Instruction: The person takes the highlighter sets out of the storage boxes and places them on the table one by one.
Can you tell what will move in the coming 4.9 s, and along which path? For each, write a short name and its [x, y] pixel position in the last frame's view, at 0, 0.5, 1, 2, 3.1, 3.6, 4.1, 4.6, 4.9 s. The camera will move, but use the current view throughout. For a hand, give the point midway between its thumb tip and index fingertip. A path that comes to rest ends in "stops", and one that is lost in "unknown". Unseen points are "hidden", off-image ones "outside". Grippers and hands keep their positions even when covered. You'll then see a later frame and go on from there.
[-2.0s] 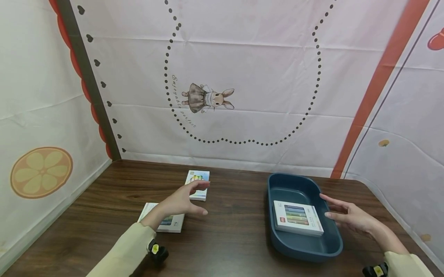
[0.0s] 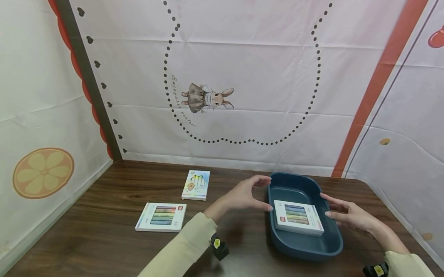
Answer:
left hand: [270, 194] [280, 197] [286, 199] [290, 207] [289, 214] [288, 217] [290, 212] [293, 208] [293, 206]

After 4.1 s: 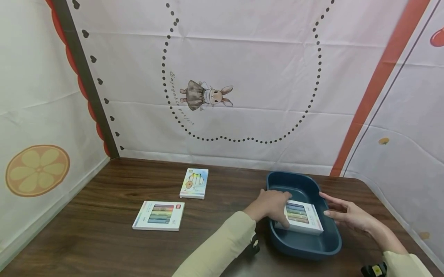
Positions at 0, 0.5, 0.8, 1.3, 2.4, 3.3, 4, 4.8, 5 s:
white highlighter set box: [298, 215] [300, 212] [301, 210] [300, 207] [281, 202] [256, 197] [235, 194] [224, 200] [222, 203]
left hand: [289, 212] [292, 207] [292, 206] [289, 203] [269, 199] [244, 195] [223, 194] [212, 200] [210, 202]

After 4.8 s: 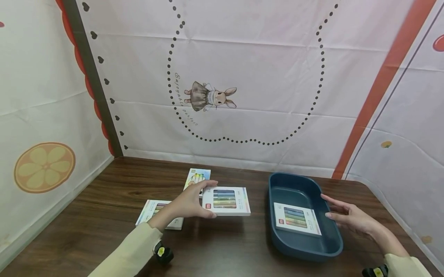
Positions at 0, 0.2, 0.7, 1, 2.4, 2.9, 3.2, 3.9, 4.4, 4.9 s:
white highlighter set box: [226, 200] [224, 202] [222, 206] [222, 209] [223, 213] stops
left hand: [215, 199] [213, 201] [210, 206] [210, 209] [209, 214] [209, 213] [213, 211] [224, 205] [234, 200] unknown

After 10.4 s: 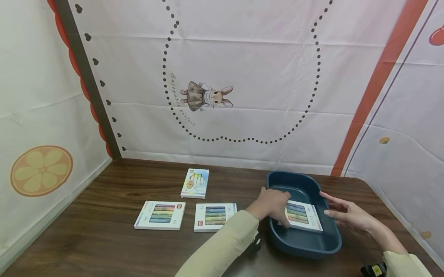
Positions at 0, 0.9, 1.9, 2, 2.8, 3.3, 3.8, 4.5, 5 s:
white highlighter set box: [298, 215] [301, 205] [285, 196] [282, 196] [259, 195] [252, 194] [243, 194] [238, 189] [238, 187]
left hand: [288, 213] [291, 207] [273, 200] [270, 200] [248, 199] [239, 199] [229, 197] [225, 190] [227, 188]

